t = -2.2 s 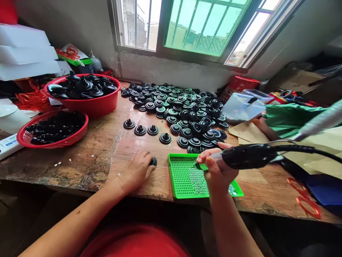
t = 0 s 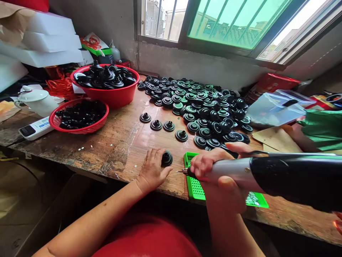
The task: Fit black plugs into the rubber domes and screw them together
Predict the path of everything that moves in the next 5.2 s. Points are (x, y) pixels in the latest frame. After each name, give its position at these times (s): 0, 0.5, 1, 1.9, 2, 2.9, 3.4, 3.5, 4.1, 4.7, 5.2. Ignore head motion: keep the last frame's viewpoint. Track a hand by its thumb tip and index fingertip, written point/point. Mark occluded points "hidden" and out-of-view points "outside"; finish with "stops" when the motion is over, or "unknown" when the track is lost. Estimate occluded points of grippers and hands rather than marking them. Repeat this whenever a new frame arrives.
electric screwdriver: (267, 175) (240, 166) (238, 166) (233, 166) (229, 158) (223, 156) (229, 154) (240, 168) (268, 180) (263, 177) (267, 179)
black rubber dome: (166, 158) (169, 172) (168, 171) (167, 171) (168, 172) (169, 172) (163, 174) (148, 179) hidden hidden hidden
black rubber dome: (145, 118) (145, 118) (145, 118) (145, 118) (145, 118) (145, 118) (145, 118) (145, 118) (147, 118) (139, 148) (139, 153)
black rubber dome: (156, 125) (156, 125) (156, 125) (156, 125) (156, 125) (156, 125) (156, 125) (156, 125) (157, 125) (148, 166) (147, 166)
left hand: (169, 166)/(169, 153) (169, 172)/(170, 167) (171, 172)/(171, 164) (171, 174)/(170, 163) (170, 173)/(171, 166) (172, 177)/(171, 167) (165, 181)/(167, 165) (148, 188)/(153, 165) (155, 126)/(151, 113) (152, 177)/(154, 161) (187, 135)/(185, 131)
right hand: (222, 177)/(230, 147) (191, 168)/(197, 147) unknown

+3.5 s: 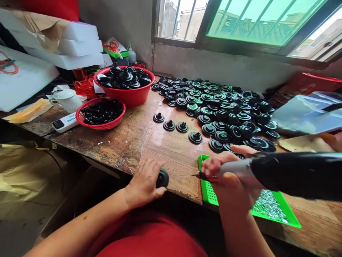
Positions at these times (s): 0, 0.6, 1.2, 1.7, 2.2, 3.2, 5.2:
electric screwdriver: (273, 174) (307, 192) (298, 188) (304, 191) (304, 177) outside hidden
black rubber dome: (158, 117) (160, 118) (153, 147) (151, 151) stops
black rubber dome: (169, 126) (171, 125) (162, 165) stops
black rubber dome: (182, 127) (182, 127) (182, 127) (185, 129) (170, 145) stops
black rubber dome: (196, 138) (196, 138) (196, 138) (196, 138) (183, 166) (190, 188) (189, 188)
left hand: (161, 187)/(166, 165) (169, 127)/(165, 114) (164, 177)/(167, 161) (201, 138)/(199, 134) (185, 169)/(185, 163) (191, 187)/(193, 182) (193, 188)/(192, 185)
right hand: (226, 172)/(233, 148) (243, 178)/(255, 159) (242, 177)/(254, 158) (246, 178)/(260, 158) (244, 169)/(262, 155) (265, 191)/(289, 182) unknown

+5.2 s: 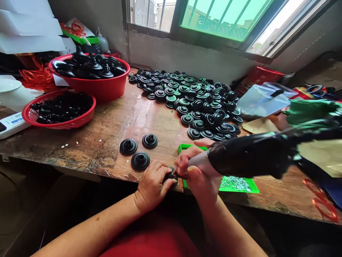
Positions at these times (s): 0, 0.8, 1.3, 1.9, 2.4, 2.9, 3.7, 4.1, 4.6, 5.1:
electric screwdriver: hidden (294, 176) (293, 180) (291, 209) (271, 211) (257, 207) (252, 204) (245, 204) (231, 174) (211, 150)
black rubber dome: (140, 161) (141, 162) (150, 169) (145, 167) (145, 167) (145, 167) (145, 167) (145, 167) (148, 170) (152, 172)
left hand: (174, 178)/(173, 174) (142, 171)/(144, 155) (151, 167)/(157, 162) (185, 189)/(186, 182) (174, 184)/(172, 187) (174, 186)/(170, 185) (162, 181)/(165, 184) (164, 183)/(164, 185) (152, 170)/(153, 163) (156, 171)/(156, 166)

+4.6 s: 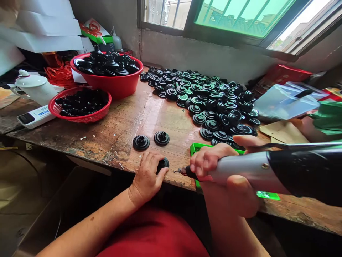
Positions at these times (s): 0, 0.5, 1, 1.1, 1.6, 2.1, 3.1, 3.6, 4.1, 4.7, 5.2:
electric screwdriver: (270, 170) (241, 146) (234, 152) (228, 152) (229, 152) (229, 141) (334, 189) (341, 197) (321, 195) (246, 153) (243, 154)
black rubber dome: (141, 143) (141, 143) (141, 143) (141, 143) (141, 143) (141, 143) (150, 147) (161, 161) (173, 170) stops
left hand: (165, 166)/(166, 159) (169, 168)/(168, 162) (168, 168)/(168, 163) (168, 167)/(168, 163) (167, 167)/(167, 166) (168, 167)/(169, 164) (150, 149)/(148, 143) (164, 159)/(164, 156) (177, 170)/(176, 165) (177, 171)/(176, 165) (178, 169)/(177, 168)
right hand: (232, 176)/(241, 140) (199, 155)/(207, 130) (196, 157)/(205, 133) (191, 159)/(199, 135) (180, 161)/(181, 153) (177, 152)/(187, 134) (262, 176)/(283, 161) (265, 180)/(285, 165) (292, 190)/(297, 157) (205, 158)/(212, 136) (195, 160)/(192, 154)

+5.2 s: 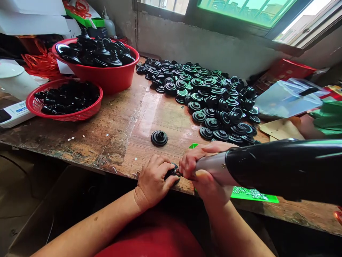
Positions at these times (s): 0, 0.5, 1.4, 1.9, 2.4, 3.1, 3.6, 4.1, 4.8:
electric screwdriver: (256, 168) (289, 172) outside outside outside (290, 185) (278, 186) (272, 188) (269, 183)
black rubber dome: (159, 138) (159, 138) (160, 140) (175, 173) stops
left hand: (176, 173)/(175, 171) (175, 175)/(174, 172) (161, 141)/(163, 135) (176, 172)/(179, 167) (179, 174)/(179, 168) stops
right hand: (198, 172)/(193, 161) (217, 181)/(214, 150) (264, 177)/(289, 164) (269, 181)/(295, 167) (283, 202)/(272, 158) (227, 180)/(239, 148) (221, 183)/(214, 164) (212, 183)/(206, 162) (206, 179)/(202, 165)

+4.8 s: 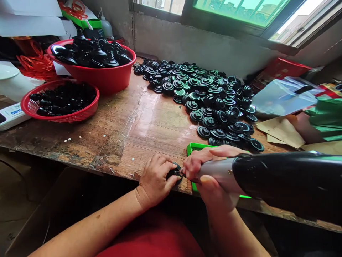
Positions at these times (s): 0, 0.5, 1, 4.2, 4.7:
green screw tray: (224, 170) (224, 170) (224, 170) (224, 170) (240, 161)
black rubber dome: (174, 173) (173, 173) (150, 193) hidden hidden
left hand: (177, 172)/(177, 170) (177, 172)/(177, 171) (154, 198)/(152, 188) (158, 128)/(153, 128) (160, 134)/(160, 133)
right hand: (201, 178)/(198, 164) (204, 173)/(197, 160) (236, 177)/(244, 140) (181, 151)/(176, 138) (201, 165)/(195, 156)

